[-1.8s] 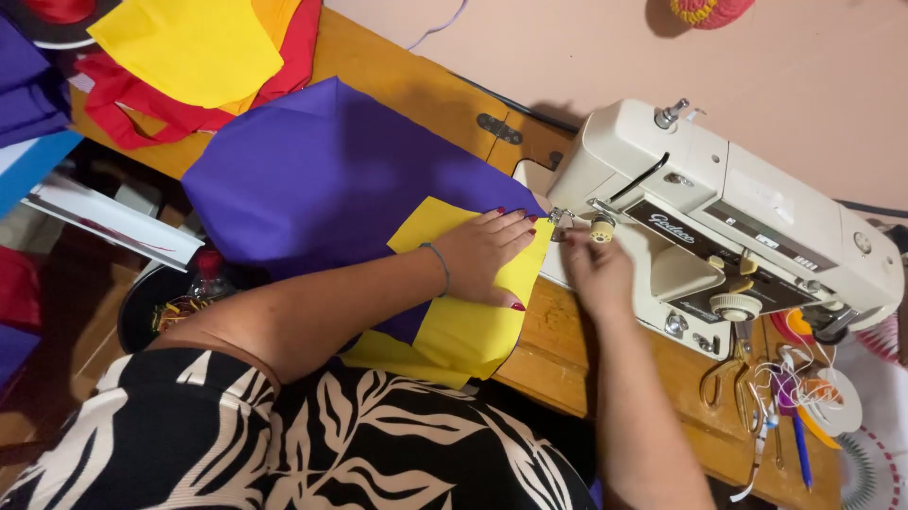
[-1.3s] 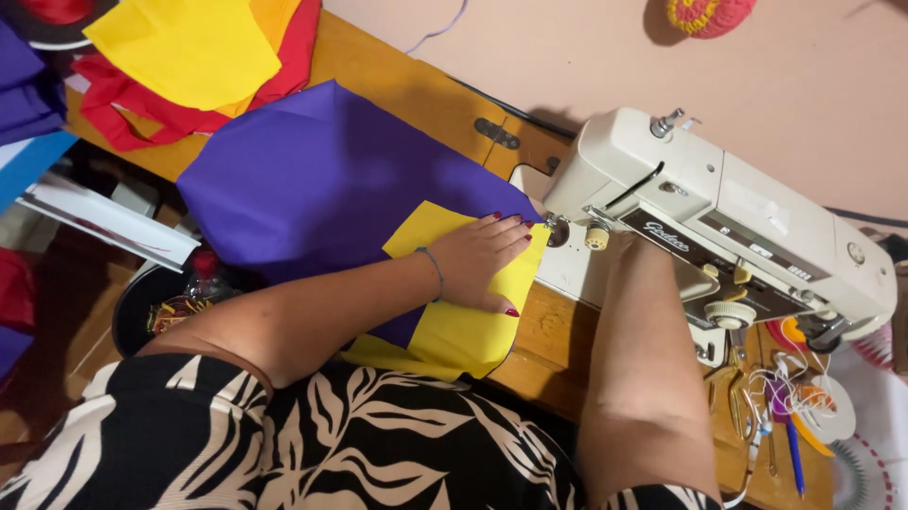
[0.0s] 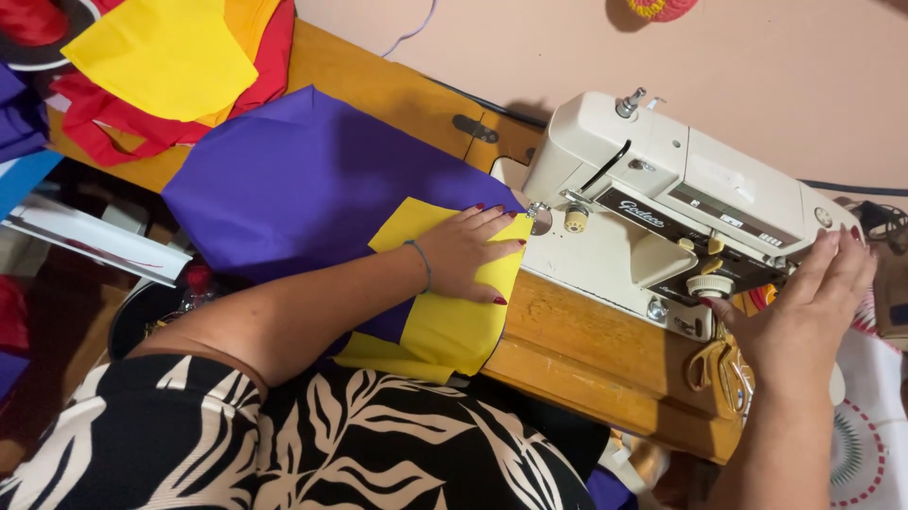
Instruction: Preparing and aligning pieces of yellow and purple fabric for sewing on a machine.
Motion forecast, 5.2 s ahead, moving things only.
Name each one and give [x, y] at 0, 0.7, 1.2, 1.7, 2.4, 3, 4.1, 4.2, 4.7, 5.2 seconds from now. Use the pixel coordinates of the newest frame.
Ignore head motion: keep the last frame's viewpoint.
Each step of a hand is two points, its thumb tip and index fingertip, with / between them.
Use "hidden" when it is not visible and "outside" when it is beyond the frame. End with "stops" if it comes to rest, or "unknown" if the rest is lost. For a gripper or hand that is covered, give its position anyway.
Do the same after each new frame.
large purple fabric piece: [321, 195] [322, 193] [322, 192] [324, 189] [329, 183] [335, 181] [346, 171] [345, 176] [339, 206] [354, 201]
notched yellow fabric piece: [453, 300] [452, 299] [451, 297] [455, 292] [462, 285] [464, 274] [469, 268] [472, 270] [473, 278] [473, 269]
left hand: [503, 302]/[522, 243] [500, 298]/[522, 240] [500, 297]/[523, 240] [504, 287]/[526, 232] [509, 274]/[523, 216] [515, 263]/[527, 197] [518, 246]/[541, 177] [518, 248]/[542, 186] [452, 232]/[443, 174] [367, 193]/[355, 145]
right hand: [708, 298]/[832, 236] [713, 293]/[827, 235] [704, 300]/[829, 234] [701, 297]/[832, 235] [703, 298]/[830, 239] [705, 298]/[833, 240] [706, 304]/[840, 244] [710, 305]/[839, 246] [724, 306]/[839, 241] [483, 351]/[495, 308]

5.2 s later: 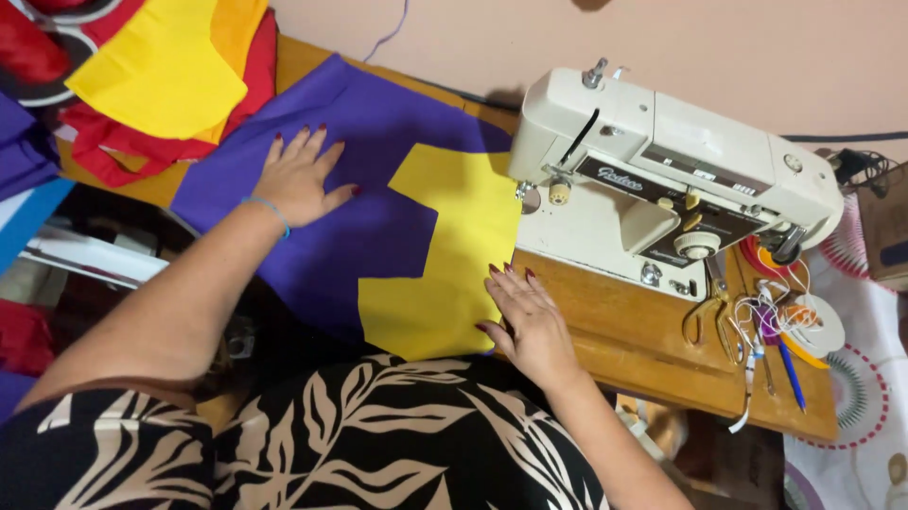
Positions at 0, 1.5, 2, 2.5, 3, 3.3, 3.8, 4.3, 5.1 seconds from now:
large purple fabric piece: [343, 195] [329, 186] [330, 187] [331, 184] [330, 187] [332, 186] [330, 189] [327, 195] [323, 188]
left hand: [356, 189]/[341, 146] [474, 268]/[492, 222] [473, 268]/[491, 223] [473, 267]/[492, 223] [472, 268]/[493, 222] [473, 268]/[492, 222] [473, 268]/[487, 218] [505, 282]/[506, 220] [503, 286]/[500, 213]
right hand: [479, 324]/[485, 281] [493, 344]/[496, 337] [502, 341]/[511, 331] [490, 371]/[487, 354] [477, 360]/[476, 355] [477, 364]/[478, 359] [477, 369]/[478, 368] [479, 367]/[470, 365] [601, 310]/[601, 301]

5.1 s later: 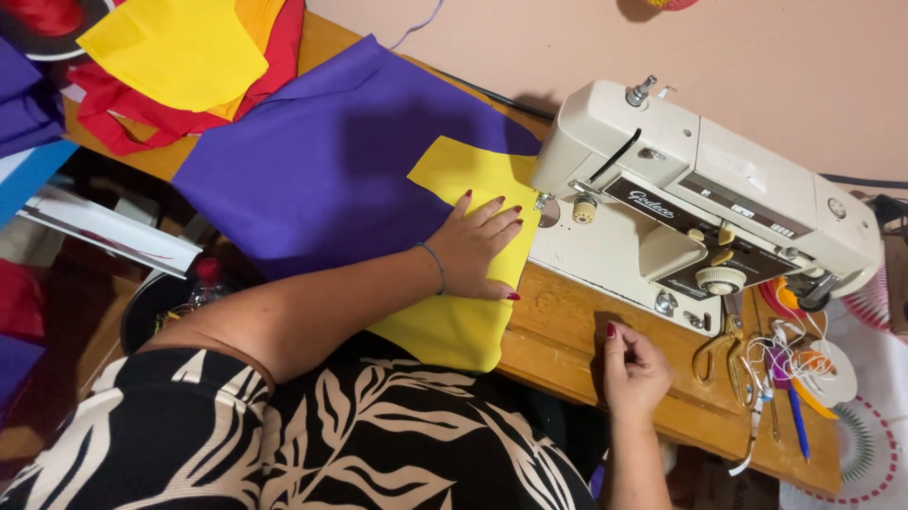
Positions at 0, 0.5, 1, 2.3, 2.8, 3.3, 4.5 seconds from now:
large purple fabric piece: [340, 177] [344, 171] [353, 163] [367, 157] [367, 164] [365, 199] [356, 184]
notched yellow fabric piece: [467, 251] [468, 245] [478, 240] [487, 224] stops
left hand: [516, 299]/[520, 223] [518, 284]/[524, 210] [523, 269]/[530, 199] [535, 248]/[539, 180] [529, 234]/[546, 164] [391, 203]/[382, 163] [421, 230]/[427, 196]
right hand: [614, 335]/[615, 326] [609, 333]/[609, 328] [605, 332]/[606, 329] [604, 335]/[603, 332] [601, 334]/[600, 330] [534, 312]/[550, 299] [496, 344]/[509, 344]

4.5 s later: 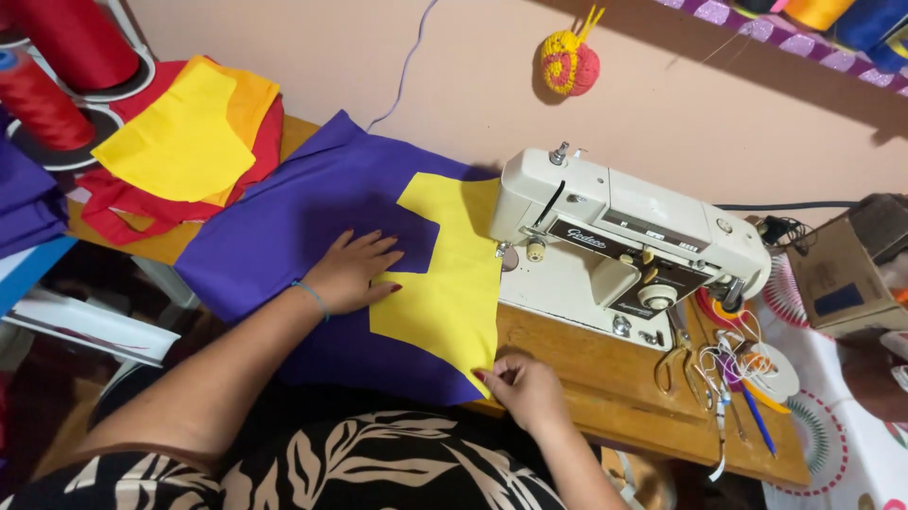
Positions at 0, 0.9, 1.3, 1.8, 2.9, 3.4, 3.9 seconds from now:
left hand: [398, 284]/[401, 255] [397, 278]/[402, 249] [399, 278]/[402, 248] [401, 280]/[382, 259] [389, 275]/[381, 277] [473, 318]/[477, 276] [411, 263]/[406, 238]
right hand: [477, 379]/[490, 379] [480, 380]/[474, 390] [475, 384]/[469, 393] [475, 382]/[468, 389] [471, 386]/[466, 397] stops

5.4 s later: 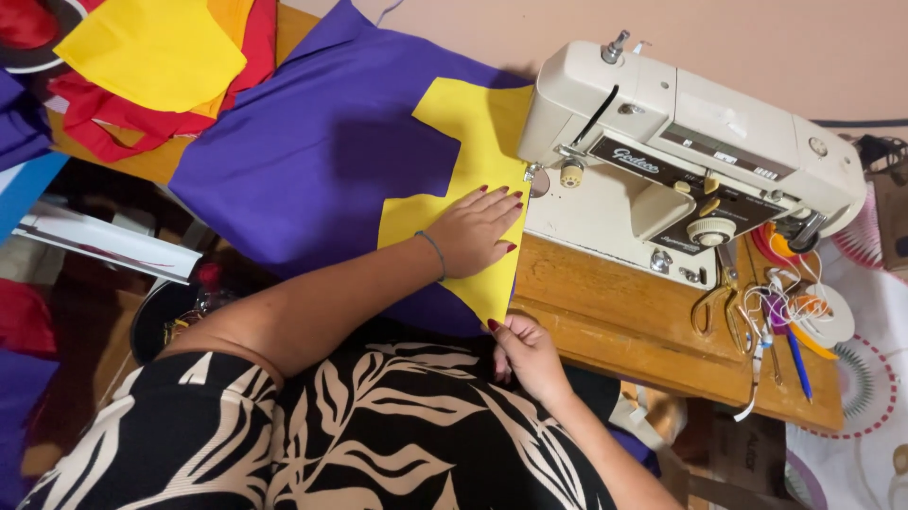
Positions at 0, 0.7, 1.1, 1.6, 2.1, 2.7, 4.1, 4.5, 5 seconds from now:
large purple fabric piece: [343, 164] [342, 167] [343, 164] [337, 168] [339, 166] [340, 168] [347, 154] [352, 148] [355, 142]
notched yellow fabric piece: [478, 188] [477, 188] [478, 188] [475, 190] [475, 188] [475, 188] [476, 175] [480, 169] [481, 160]
left hand: [513, 248]/[520, 208] [516, 254]/[519, 208] [513, 273]/[519, 207] [504, 291]/[511, 207] [500, 289]/[510, 204] [497, 286]/[508, 203] [501, 266]/[514, 186] [504, 256]/[517, 177] [510, 241]/[519, 164]
right hand: [493, 326]/[484, 335] [495, 323]/[486, 335] [499, 331]/[492, 336] [659, 298]/[652, 300] [648, 294]/[648, 295] [649, 293]/[650, 292] [642, 295]/[641, 294] stops

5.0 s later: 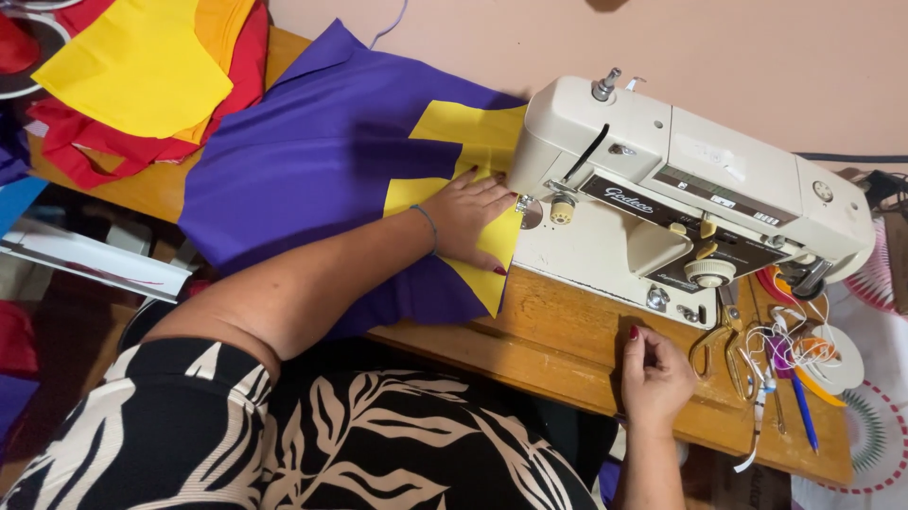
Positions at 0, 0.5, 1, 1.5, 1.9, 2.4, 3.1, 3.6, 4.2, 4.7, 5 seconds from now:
large purple fabric piece: [346, 170] [351, 165] [357, 160] [359, 162] [356, 162] [347, 165] [340, 169] [329, 169] stops
notched yellow fabric piece: [475, 190] [479, 182] [482, 177] [484, 175] [482, 176] [477, 172] stops
left hand: [503, 273]/[514, 194] [505, 260]/[523, 181] [508, 251]/[532, 172] [520, 249]/[525, 181] [520, 250]/[506, 200] [474, 251]/[480, 199] [311, 144]/[294, 142] [498, 247]/[514, 233] [490, 262]/[507, 239] stops
right hand: [638, 336]/[639, 331] [636, 335]/[638, 331] [637, 336]/[639, 331] [575, 310]/[571, 302] [503, 272]/[510, 228] [527, 264]/[508, 227] [529, 266]/[507, 230] [531, 264]/[508, 234] [524, 284]/[514, 261] [508, 283]/[505, 275] [507, 281]/[507, 280]

